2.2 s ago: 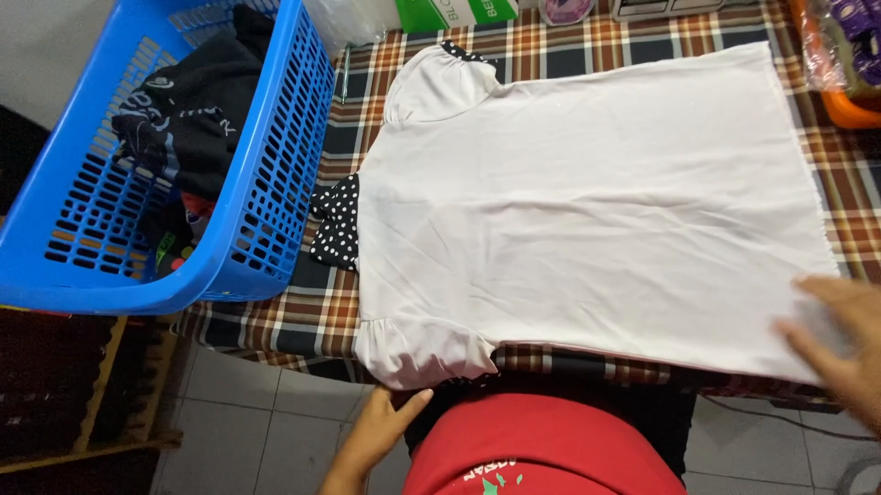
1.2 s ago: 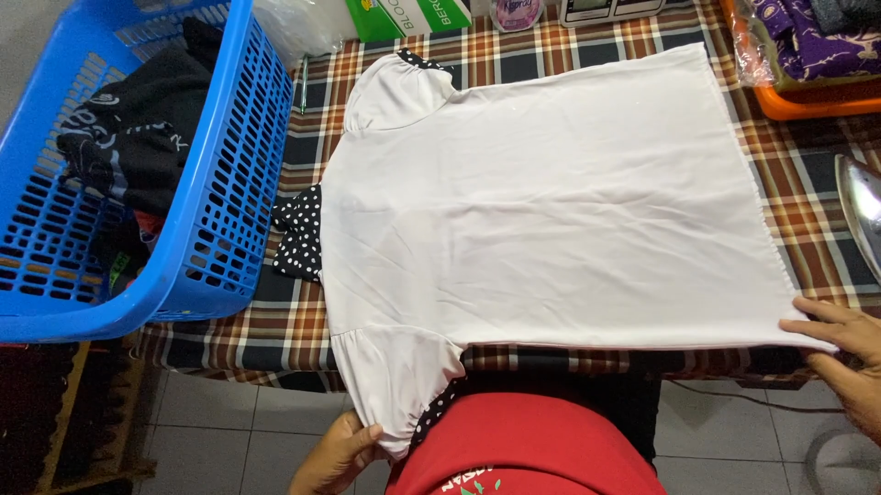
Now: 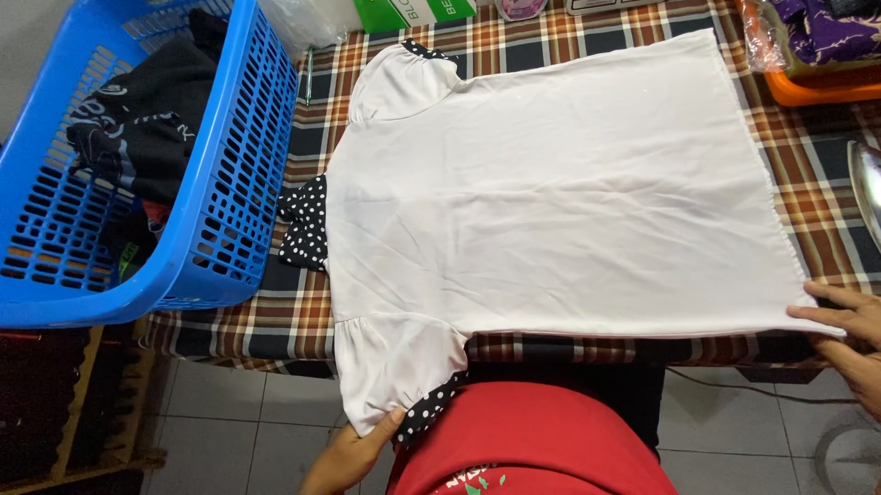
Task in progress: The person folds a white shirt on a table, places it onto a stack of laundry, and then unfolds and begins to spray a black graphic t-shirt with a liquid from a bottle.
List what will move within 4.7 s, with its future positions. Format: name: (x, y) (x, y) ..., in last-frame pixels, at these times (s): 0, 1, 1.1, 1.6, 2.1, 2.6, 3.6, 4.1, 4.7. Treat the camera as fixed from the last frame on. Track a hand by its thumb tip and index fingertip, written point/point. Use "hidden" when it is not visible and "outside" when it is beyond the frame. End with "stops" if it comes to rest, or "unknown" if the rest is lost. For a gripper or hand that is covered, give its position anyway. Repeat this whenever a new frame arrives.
white shirt with polka-dot trim: (545, 203) (536, 160) (534, 160) (536, 162) (539, 164) (538, 176) (535, 176) (529, 173) (537, 177)
left hand: (399, 410)/(406, 403) (351, 211)/(340, 202) (344, 238)/(327, 234) (338, 247)/(336, 250) (336, 245)/(342, 248) (337, 264)/(338, 268) (384, 178)/(374, 162) (350, 157)/(345, 140) (334, 260)/(335, 266)
right hand: (813, 331)/(793, 307) (751, 153)/(741, 163) (759, 166)/(757, 185) (767, 194)/(778, 198) (782, 199)/(790, 203) (786, 215)/(787, 217) (720, 206)/(735, 197) (730, 212)/(746, 201) (788, 215)/(797, 212)

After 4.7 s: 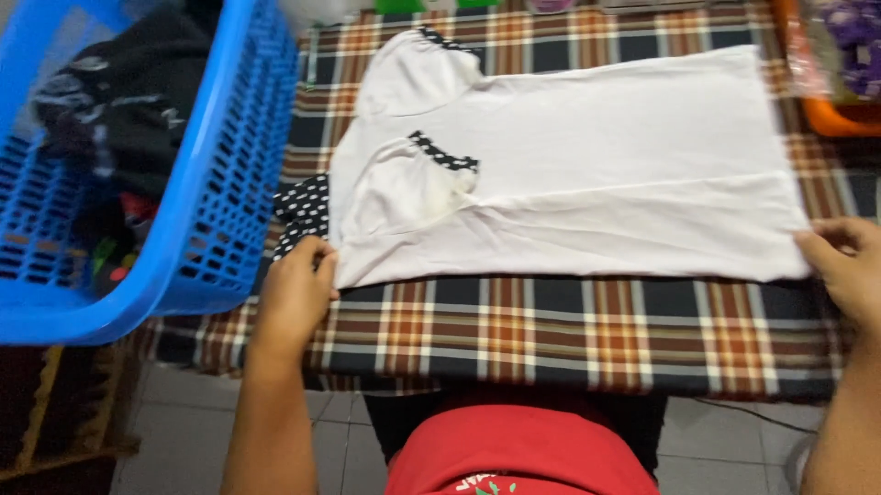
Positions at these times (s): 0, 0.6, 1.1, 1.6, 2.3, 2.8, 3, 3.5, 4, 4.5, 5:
white shirt with polka-dot trim: (553, 179) (555, 184) (557, 182) (555, 184) (555, 188) (558, 186) (558, 188) (558, 188) (558, 194) (553, 195) (534, 194)
left hand: (334, 257)/(336, 262) (337, 266)/(340, 272) (341, 271)/(342, 272) (335, 265)/(336, 274) (334, 279)/(336, 280) (340, 253)/(335, 234) (466, 254)/(454, 207) (480, 247)/(461, 187) (407, 46)/(414, 30) (405, 24)/(406, 17) (382, 173)/(399, 153)
right hand: (803, 235)/(811, 232) (800, 246)/(805, 226) (771, 270)/(789, 231) (808, 249)/(809, 254) (823, 252)/(820, 250) (804, 226)/(807, 223) (650, 245)/(664, 199) (667, 233)/(678, 186) (732, 77)/(711, 44) (725, 87)/(730, 75) unknown

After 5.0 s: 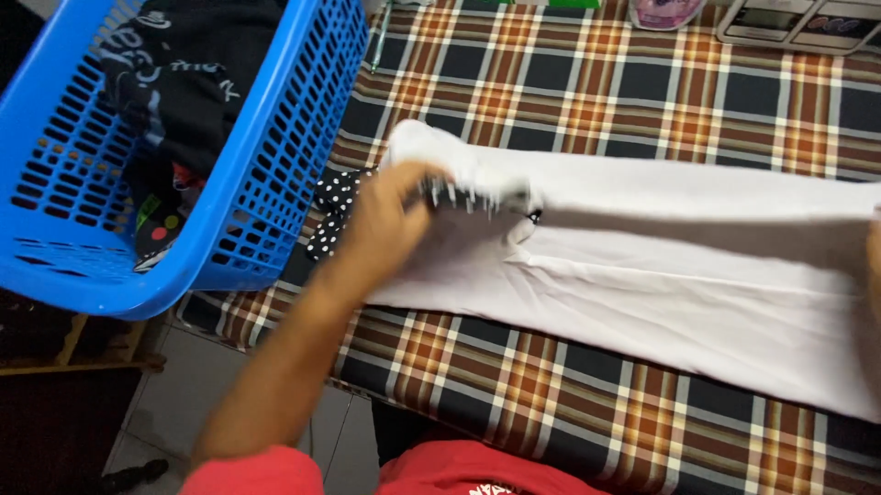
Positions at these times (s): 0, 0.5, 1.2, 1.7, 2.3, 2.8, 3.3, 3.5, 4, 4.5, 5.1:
left hand: (429, 199)/(452, 181) (415, 268)/(438, 240) (420, 298)/(438, 273) (413, 272)/(421, 243) (465, 218)/(429, 171) (469, 214)/(432, 170) (467, 211)/(432, 166) (468, 206)/(447, 166) (775, 280)/(763, 247) (846, 285)/(822, 277) (846, 283)/(819, 282)

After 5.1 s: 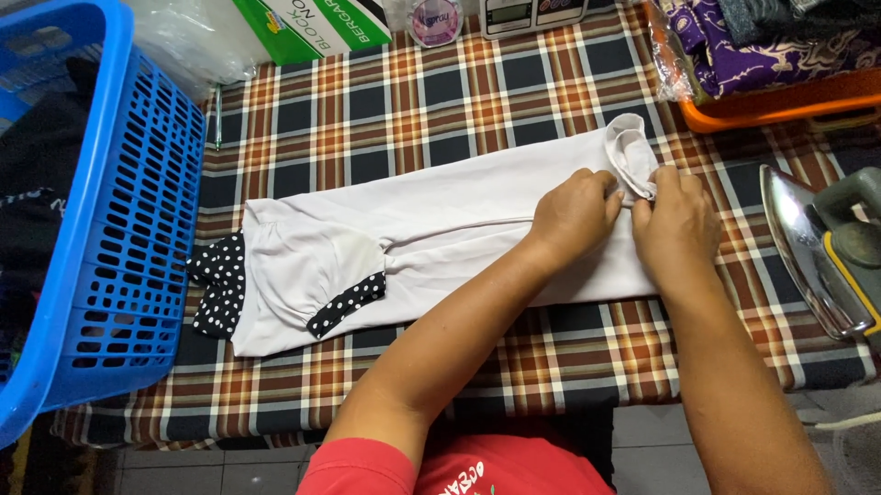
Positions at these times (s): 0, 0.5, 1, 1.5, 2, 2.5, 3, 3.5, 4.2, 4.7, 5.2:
white shirt with polka-dot trim: (443, 241) (444, 239) (445, 238) (449, 237) (452, 237) (450, 238) (400, 250) (398, 252) (391, 249) (384, 251) (372, 257)
left hand: (621, 192)/(611, 198) (611, 204)/(624, 175) (611, 186)/(624, 168) (619, 196)/(625, 180) (621, 206)/(623, 185) (616, 189)/(613, 177) (494, 165)/(497, 186) (498, 200)/(474, 173) (416, 213)/(406, 186) (407, 217)/(394, 186) (383, 204)/(363, 174)
right hand: (642, 202)/(655, 186) (633, 208)/(648, 194) (633, 194)/(652, 172) (682, 181)/(673, 167) (694, 166)/(670, 157) (642, 190)/(636, 149) (477, 249)/(477, 206) (504, 315)/(513, 272) (498, 321)/(504, 283) (502, 320)/(508, 283) (496, 313)/(510, 279)

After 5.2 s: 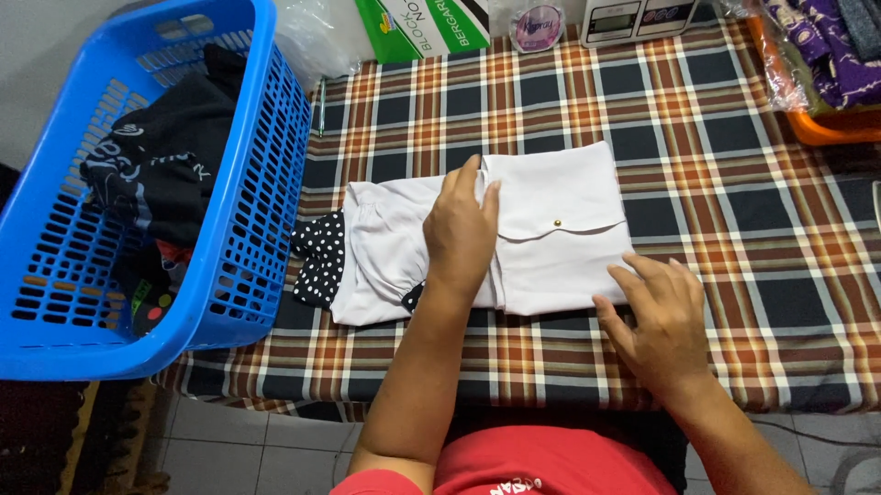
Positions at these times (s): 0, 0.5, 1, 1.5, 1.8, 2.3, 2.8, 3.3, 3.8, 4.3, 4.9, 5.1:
white shirt with polka-dot trim: (468, 241) (466, 238) (466, 238) (473, 238) (476, 237) (474, 244) (420, 214) (405, 239) (397, 242) stops
left hand: (494, 187)/(476, 158) (524, 211)/(518, 183) (581, 226)/(582, 191) (522, 212)/(501, 182) (524, 214)/(515, 172) (615, 171)/(606, 174) (446, 110)/(438, 122) (361, 195)/(356, 198) (349, 205)/(347, 205) (395, 224)/(387, 197) (403, 219)/(375, 198) (401, 221)/(375, 200)
right hand: (595, 301)/(612, 268) (526, 220)/(539, 188) (534, 226)/(535, 183) (596, 210)/(625, 216) (605, 244)/(636, 249) (616, 284)/(628, 277) (426, 269)/(427, 260) (349, 290)/(345, 287) (340, 316)/(336, 307) (407, 232)/(408, 205) (450, 214)/(473, 203) (444, 204)/(453, 213)

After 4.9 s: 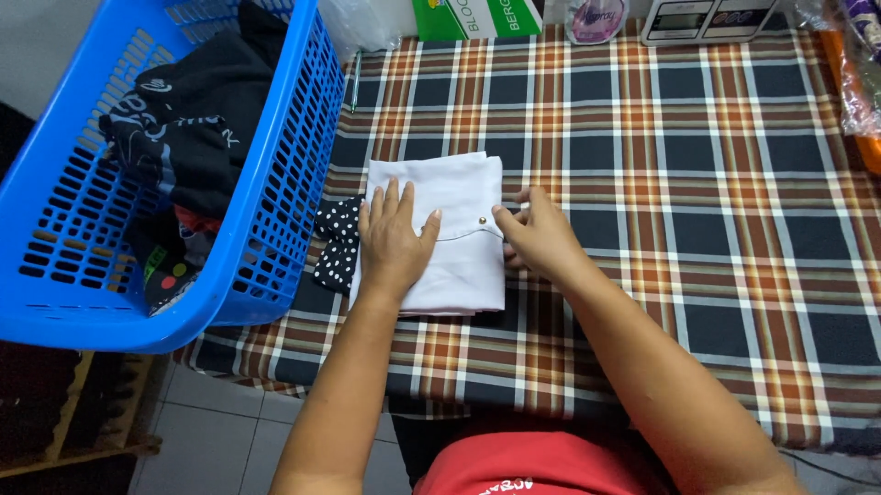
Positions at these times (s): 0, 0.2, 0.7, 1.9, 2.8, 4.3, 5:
white shirt with polka-dot trim: (427, 237) (427, 237) (421, 239) (605, 197) outside outside outside
left hand: (439, 212)/(410, 186) (437, 213)/(409, 187) (430, 207)/(406, 187) (427, 228)/(413, 190) outside outside (519, 182)/(502, 148)
right hand: (491, 211)/(513, 202) (490, 201)/(492, 209) (457, 193)/(451, 209) (613, 190)/(603, 205) outside outside (671, 171)/(664, 140)

